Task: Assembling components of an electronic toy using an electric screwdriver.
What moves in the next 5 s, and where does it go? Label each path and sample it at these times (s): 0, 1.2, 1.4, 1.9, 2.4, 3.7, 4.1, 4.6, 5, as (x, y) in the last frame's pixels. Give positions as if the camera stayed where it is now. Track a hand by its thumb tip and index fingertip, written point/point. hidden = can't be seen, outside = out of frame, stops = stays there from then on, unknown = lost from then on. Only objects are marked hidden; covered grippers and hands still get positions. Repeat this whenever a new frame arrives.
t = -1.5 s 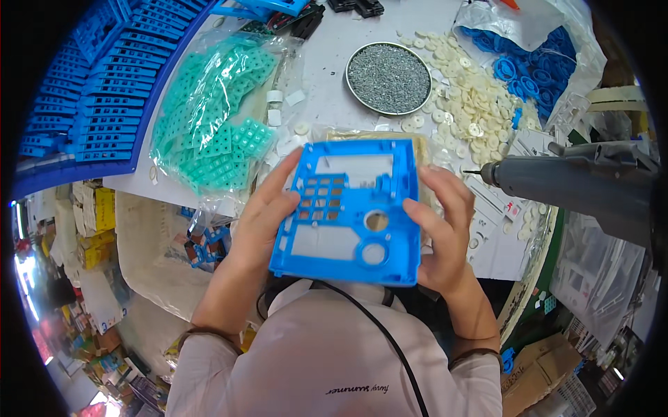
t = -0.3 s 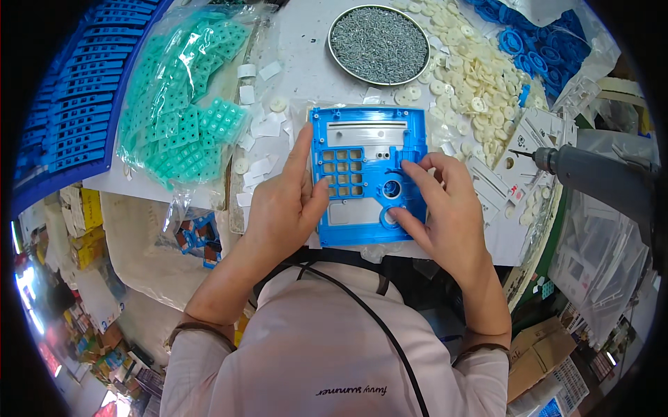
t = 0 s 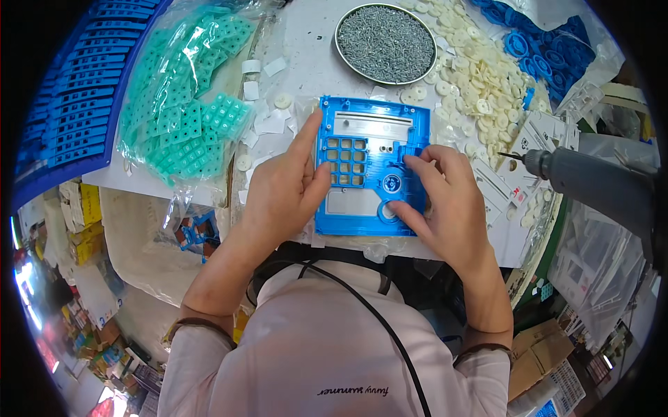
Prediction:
gray electric screwdriver: (599, 186) (599, 186) (599, 186) (599, 186) (599, 186) (599, 186) (599, 186) (586, 159) (569, 246)
left hand: (323, 171)/(318, 114) (347, 244)/(367, 224) (354, 242)/(374, 227) (360, 238)/(377, 227) (383, 260)/(379, 251) (361, 202)/(373, 194) (383, 65)/(375, 62) (397, 37)/(383, 39) (404, 204)/(410, 199)
right hand: (401, 206)/(413, 161) (487, 192)/(487, 160) (477, 131)/(473, 113) (465, 126)/(466, 117) (402, 260)/(399, 238) (401, 188)/(413, 196) (511, 203)/(530, 190) (592, 180)/(574, 80) (552, 284)/(576, 224)

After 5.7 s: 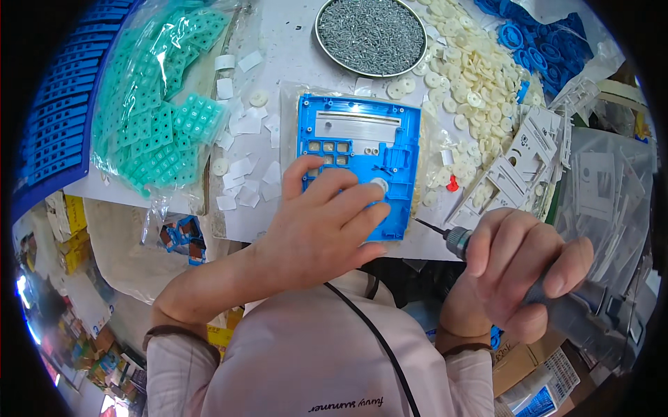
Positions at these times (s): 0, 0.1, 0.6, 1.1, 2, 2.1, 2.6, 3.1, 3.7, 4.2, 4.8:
gray electric screwdriver: (551, 290) (551, 285) (541, 291) (533, 271) (530, 240) (564, 243) (596, 209) (610, 209) stops
green rubber keypad: (198, 118) (198, 118) (198, 118) (198, 118) (198, 118) (198, 118) (194, 119) (343, 218) (322, 174) (324, 172) (326, 169)
left hand: (374, 252)/(382, 213) (369, 248)/(377, 204) (362, 239)/(374, 195) (355, 242)/(373, 199) (360, 239)/(371, 205) (355, 237)/(368, 197) (198, 115)/(188, 99) (329, 247)/(347, 241) (297, 208)/(307, 193) (295, 212)/(309, 198) outside
right hand: (517, 339)/(551, 287) (519, 334)/(552, 282) (502, 333)/(537, 285) (489, 304)/(523, 239) (444, 255)/(468, 181) (520, 264)/(549, 182) (588, 205)/(608, 135) (349, 203)/(330, 168) (325, 164)/(307, 149) (321, 245)/(318, 166) (329, 250)/(328, 183)

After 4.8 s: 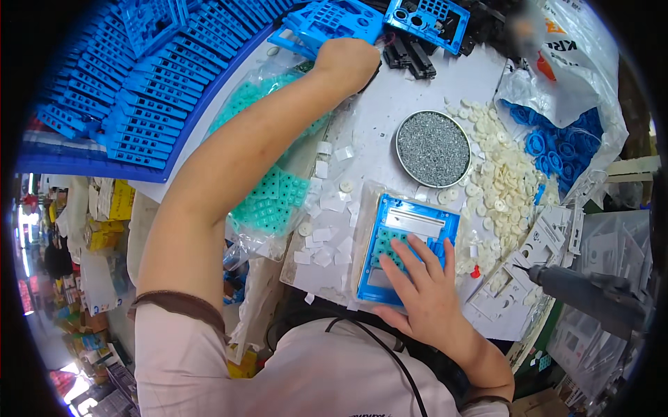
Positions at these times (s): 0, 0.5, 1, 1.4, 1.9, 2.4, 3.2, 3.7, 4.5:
brown circuit board with wires: hidden (320, 9) (376, 241) (388, 264) (369, 265) (372, 259) (334, 225) (315, 226) (296, 222)
left hand: (367, 69)/(357, 65) outside/(293, 7) (341, 257)/(342, 239) (346, 275)/(340, 259) (338, 250)/(356, 240) (278, 256)/(286, 249) (324, 246)/(337, 229) (298, 236)/(312, 249) (279, 239)/(301, 230)
right hand: (375, 309)/(386, 260) (406, 307)/(409, 282) (385, 247)/(384, 219) (405, 264)/(422, 234) (383, 264)/(399, 235) (389, 261)/(405, 231) (394, 269)/(400, 251) (379, 281)/(384, 273) (359, 273)/(361, 267)

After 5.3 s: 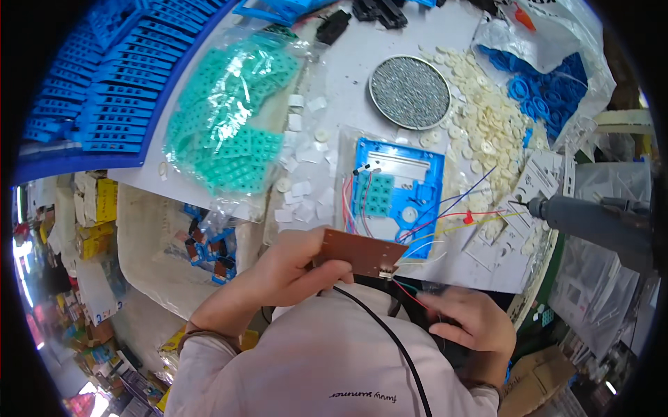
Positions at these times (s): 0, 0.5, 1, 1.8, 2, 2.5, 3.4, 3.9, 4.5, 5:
gray electric screwdriver: (597, 225) (597, 225) (597, 225) (597, 225) (597, 225) (597, 225) (554, 208) (538, 234) (548, 225) (522, 211)
brown circuit board with wires: (360, 253) (388, 267) (387, 196) (378, 194) (378, 192) (376, 193) hidden hidden (377, 193) (377, 193)
left hand: (341, 268)/(354, 251) (366, 286)/(371, 272) (365, 280)/(376, 256) (357, 266)/(371, 223) (358, 263)/(373, 221) (404, 96)/(390, 89) (428, 187)/(422, 182) (409, 215)/(415, 208) (415, 94)/(407, 94) (419, 104)/(406, 101)
right hand: (431, 327)/(428, 283) (396, 279)/(385, 251) (390, 196)/(384, 172) (398, 201)/(409, 148) (384, 247)/(387, 198) (366, 251)/(378, 201) (546, 225)/(545, 150) (508, 269)/(522, 204) (525, 247)/(535, 189) (460, 213)/(472, 166)

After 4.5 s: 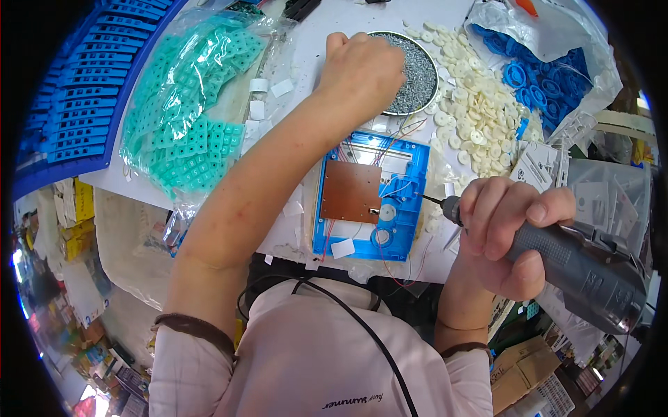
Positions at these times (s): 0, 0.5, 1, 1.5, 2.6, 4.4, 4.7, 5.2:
gray electric screwdriver: (551, 253) (525, 234) (494, 218) (514, 271) (472, 262) (479, 205) (465, 208) (560, 178)
left hand: (398, 75)/(389, 75) (402, 88)/(387, 83) (346, 230)/(341, 227) (356, 218)/(359, 212) (385, 71)/(386, 78) (339, 233)/(337, 220) (338, 228)/(333, 222) (314, 260)/(310, 255)
right hand: (522, 283)/(543, 211) (448, 238)/(467, 176) (382, 203)/(410, 180) (448, 343)/(449, 252) (360, 280)/(384, 240) (331, 221)/(355, 167) (310, 213)/(328, 183) (496, 204)/(550, 76)

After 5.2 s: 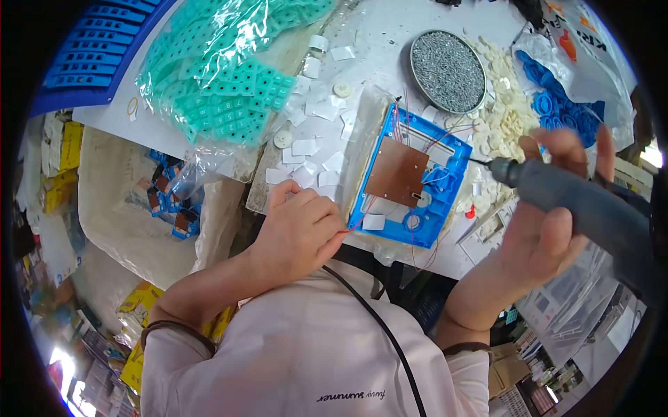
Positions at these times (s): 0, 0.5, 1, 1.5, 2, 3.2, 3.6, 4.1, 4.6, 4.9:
gray electric screwdriver: (579, 203) (593, 261) stops
left hand: (337, 237)/(336, 231) (347, 154)/(354, 142) (371, 234)/(380, 223) (369, 229)/(387, 210) (368, 213)/(375, 208) (366, 199)/(372, 198) (365, 198)/(370, 199) (362, 198)/(370, 197) (366, 199)/(370, 199) (372, 207)/(381, 204)
right hand: (569, 211)/(603, 134) (378, 236)/(383, 225) (400, 234)/(410, 236) (388, 233)/(399, 233) (412, 220)/(415, 205) (393, 199)/(394, 193) (393, 198)/(398, 192) (393, 200)/(397, 194) (394, 199)/(397, 194) (395, 212)/(402, 201)

